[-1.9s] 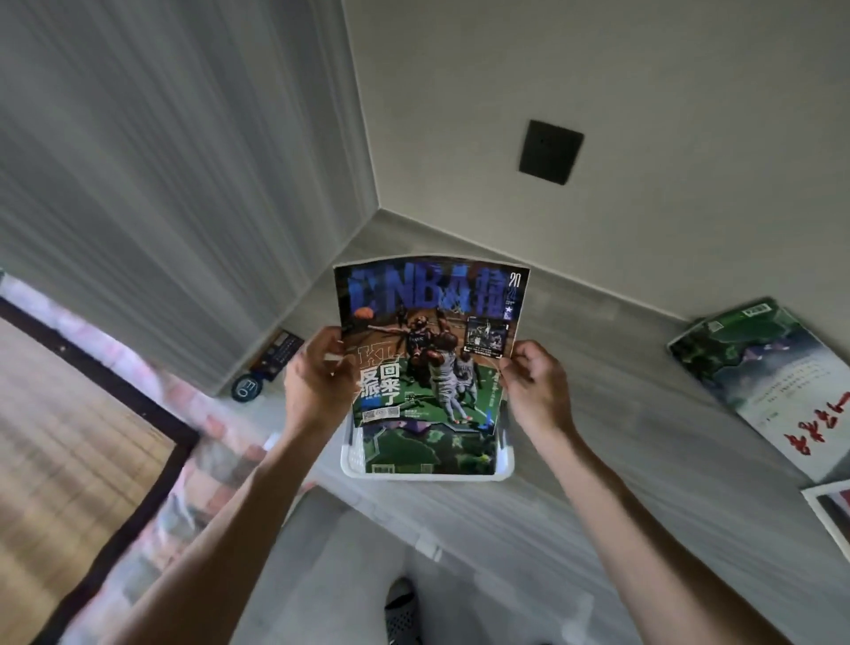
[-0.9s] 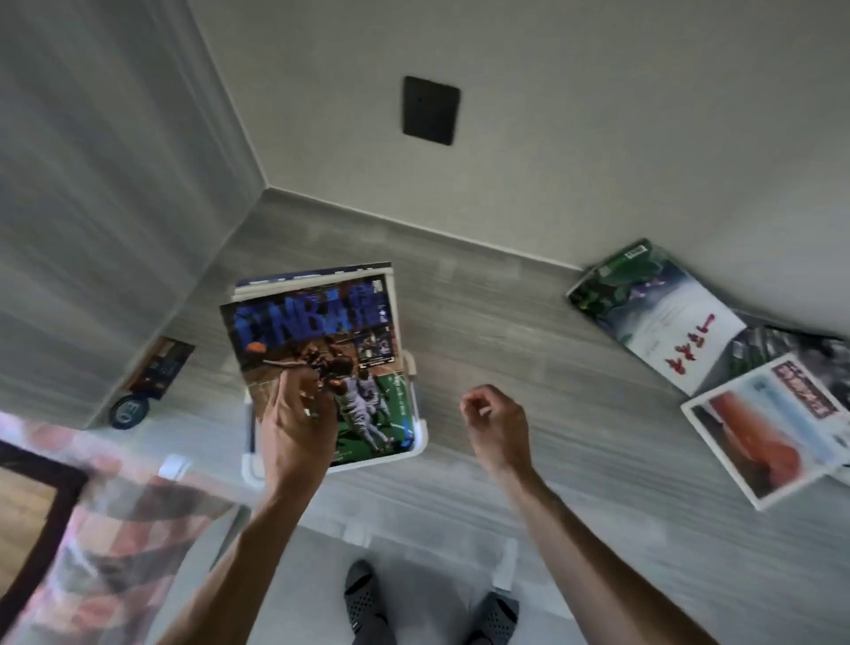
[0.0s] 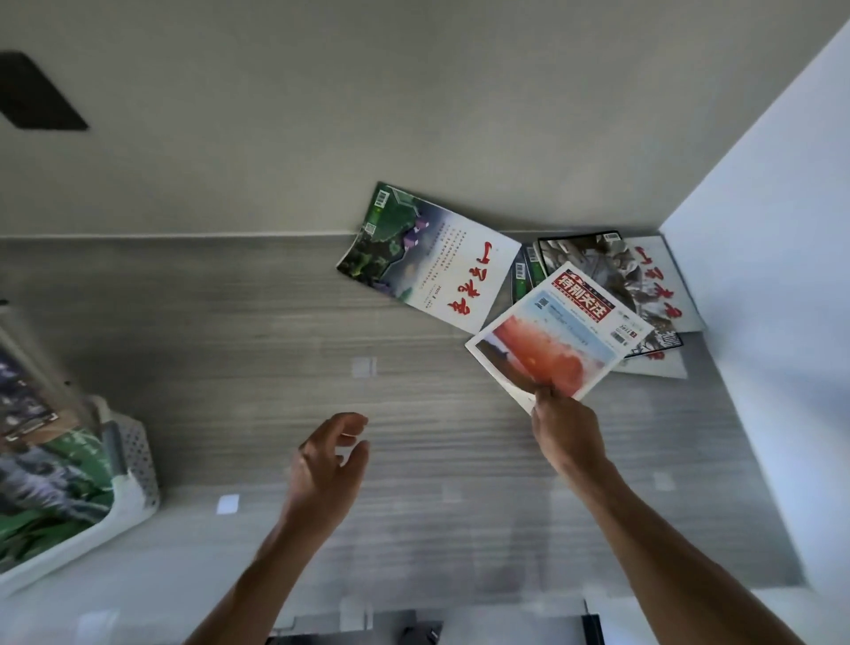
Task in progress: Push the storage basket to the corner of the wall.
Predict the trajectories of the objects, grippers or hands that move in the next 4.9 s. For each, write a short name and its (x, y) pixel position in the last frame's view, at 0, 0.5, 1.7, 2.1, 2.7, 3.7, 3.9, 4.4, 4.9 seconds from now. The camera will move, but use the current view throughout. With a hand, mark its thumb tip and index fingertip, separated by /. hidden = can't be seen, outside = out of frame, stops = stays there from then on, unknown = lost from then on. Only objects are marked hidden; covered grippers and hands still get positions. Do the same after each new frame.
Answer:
red sunset cover magazine: (559, 338) (371, 512) outside outside outside stops
white and green magazine with red calligraphy: (428, 258) (428, 258) (428, 258) (428, 258) (428, 258) (428, 252) (425, 266) (418, 436) (423, 473)
left hand: (359, 445)/(365, 425) (332, 505)/(330, 489) outside outside (135, 485)/(133, 457) (349, 483)/(301, 416) (339, 471)/(304, 417) (386, 398)/(391, 381) (405, 407)/(410, 404)
right hand: (539, 408)/(539, 388) (415, 625)/(393, 612) outside (37, 444)/(13, 451) (333, 471)/(327, 478) (458, 320)/(464, 316) (446, 332)/(444, 331) (477, 518)/(470, 494) (510, 477)/(527, 430)

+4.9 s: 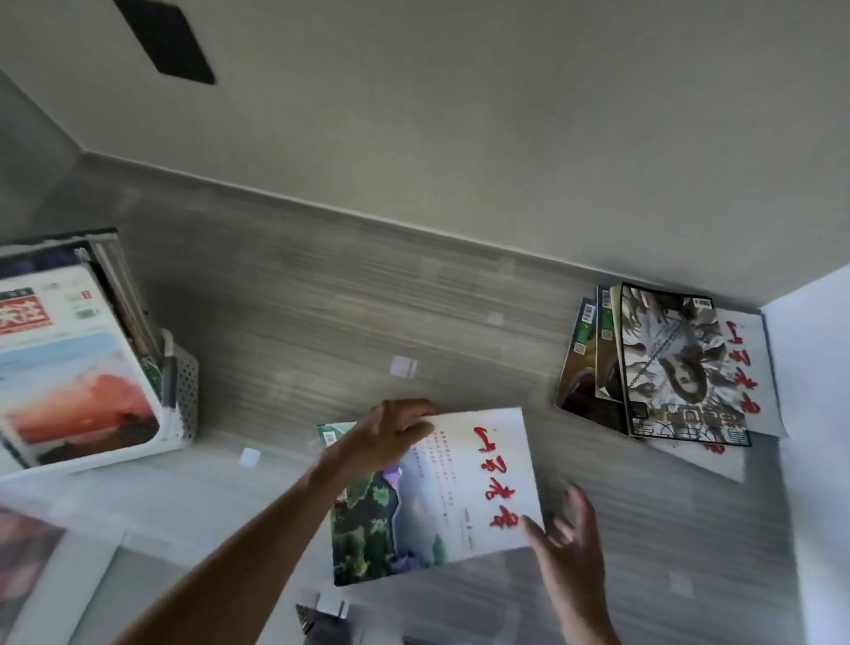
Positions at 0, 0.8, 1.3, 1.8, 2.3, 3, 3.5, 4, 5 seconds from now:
white and green magazine with red calligraphy: (432, 492) (197, 346) outside (22, 360) (125, 387) (150, 382) (162, 398) (206, 378) (191, 295)
magazine with girl and hands cover: (681, 366) (681, 366) (681, 366) (681, 366) (681, 366) (681, 366) (681, 366) (681, 366) (454, 540)
white plastic storage basket: (113, 428) (113, 428) (113, 428) (98, 442) (178, 469) (209, 472) stops
stack of magazines: (117, 269) (117, 269) (117, 269) (117, 269) (197, 269) (235, 283) (199, 277) (174, 264) (174, 264)
left hand: (431, 424)/(437, 421) (39, 376)/(63, 367) outside outside (46, 478)/(53, 425) (80, 363)/(93, 324) (125, 376)/(71, 316) (271, 376)/(217, 315) (470, 499)/(467, 434)
right hand: (517, 525)/(547, 484) (287, 382)/(267, 378) (84, 333)/(54, 339) (111, 377)/(119, 368) (185, 491)/(212, 498) (159, 343)/(202, 300) (316, 409)/(341, 385) (589, 451)/(600, 441) (546, 563)/(550, 513)

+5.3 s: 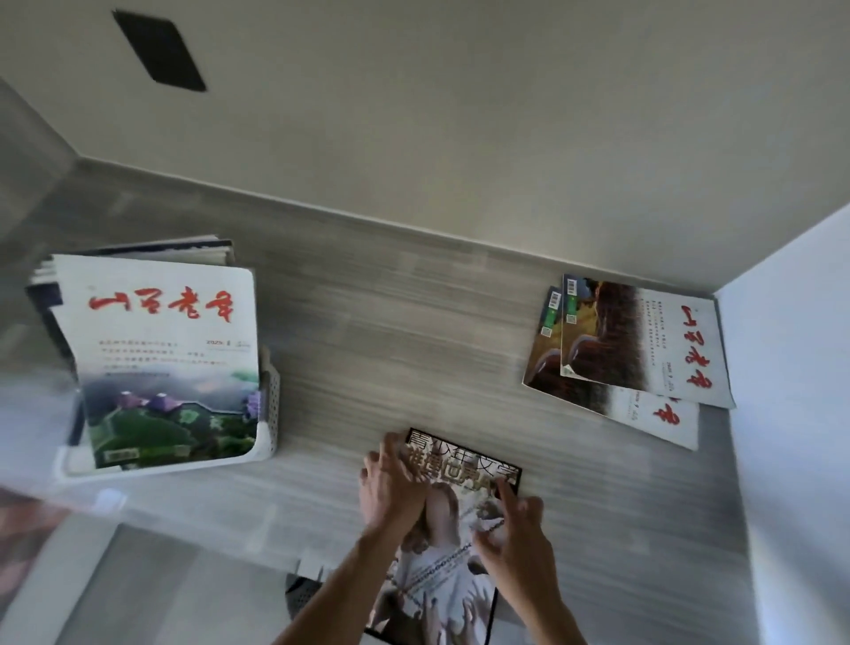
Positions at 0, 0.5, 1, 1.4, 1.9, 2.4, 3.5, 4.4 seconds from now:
magazine with girl and hands cover: (445, 539) (316, 382) (219, 326) (234, 381) (188, 384) stops
white and brown magazine with red calligraphy: (644, 340) (644, 340) (644, 340) (644, 340) (644, 340) (646, 335) (464, 438) (426, 398)
left hand: (421, 474)/(411, 449) (179, 379)/(196, 374) (33, 338)/(41, 328) (84, 376)/(52, 335) (159, 392)/(112, 333) (479, 393)/(468, 327) (401, 464)/(393, 430) (352, 413)/(357, 408)
right hand: (473, 525)/(493, 478) (330, 413)/(322, 413) (204, 341)/(206, 349) (198, 359)/(247, 320) (277, 398)/(316, 352) (575, 385)/(595, 360) (465, 552)/(469, 557) (496, 420)/(488, 423)

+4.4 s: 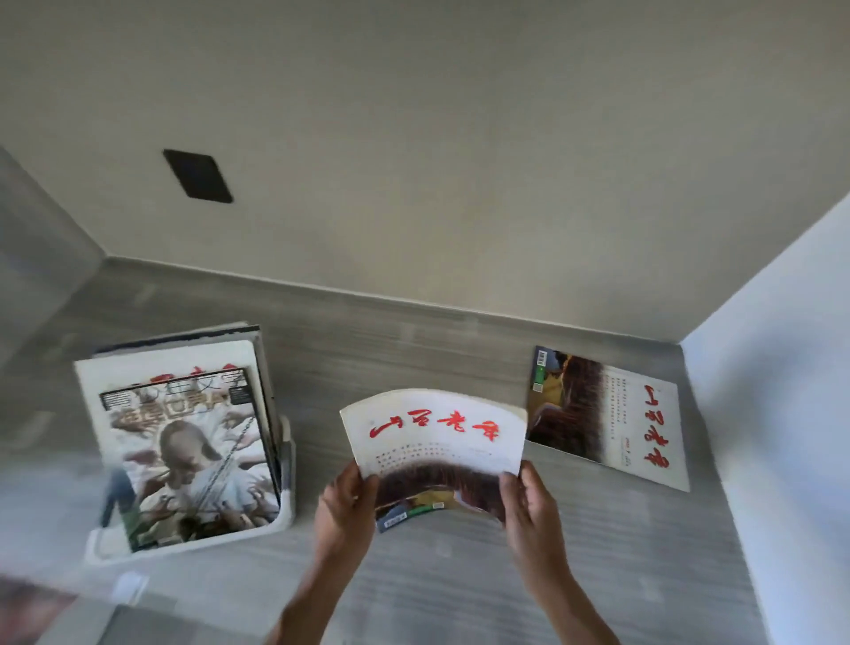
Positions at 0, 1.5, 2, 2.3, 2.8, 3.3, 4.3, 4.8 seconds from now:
white and brown magazine with red calligraphy: (434, 455) (178, 443) (182, 442) (182, 442) (182, 442) (182, 442) (182, 442) hidden
white and brown magazine with red calligraphy: (606, 416) (606, 416) (606, 416) (600, 417) (523, 465) (512, 501) (191, 396) (217, 446)
left hand: (369, 474)/(373, 469) (160, 476)/(151, 477) (436, 429)/(429, 413) (453, 423)/(454, 417) (433, 447)/(439, 444) (456, 491)/(451, 497) (68, 488)/(76, 466) (121, 450)/(102, 418)
right hand: (499, 470)/(492, 474) (320, 470)/(330, 491) (539, 463)/(548, 445) (544, 449)/(549, 432) (521, 520)/(518, 524) (526, 580)/(519, 570) (227, 423)/(223, 420) (215, 417)/(259, 377)

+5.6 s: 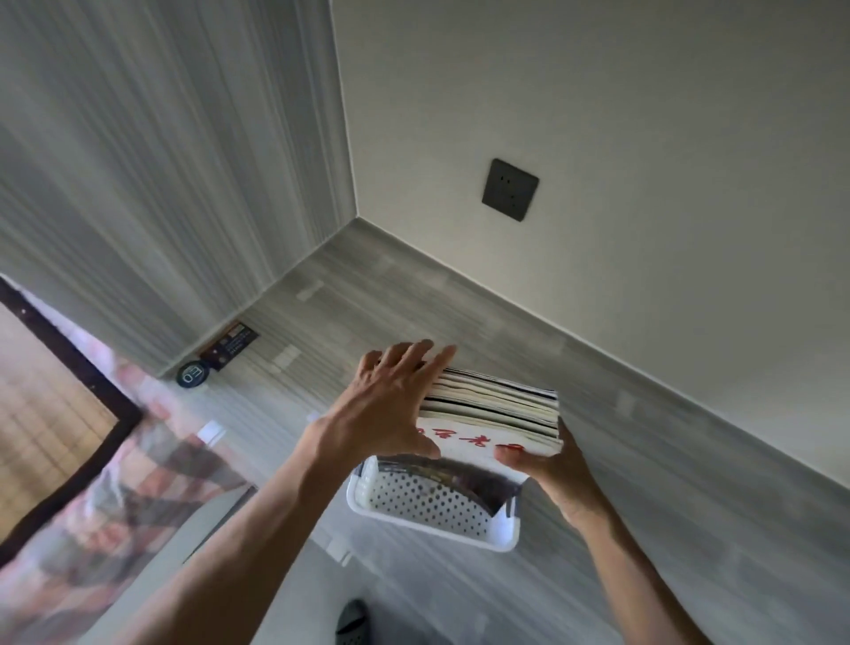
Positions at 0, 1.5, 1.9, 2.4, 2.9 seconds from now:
white and brown magazine with red calligraphy: (465, 463) (169, 263) (123, 248) (178, 281) (149, 272)
white plastic storage basket: (436, 499) (236, 342) (226, 334) (218, 329) (218, 329)
stack of magazines: (478, 406) (207, 251) (154, 238) (188, 265) (170, 260)
left hand: (441, 446)/(452, 350) (158, 278)/(153, 241) (138, 294)/(97, 262) (175, 322)/(164, 310) (152, 323)/(144, 310)
right hand: (495, 459)/(506, 406) (270, 330)/(275, 328) (260, 316)/(278, 328) (221, 261)/(223, 248) (186, 236)/(163, 179)

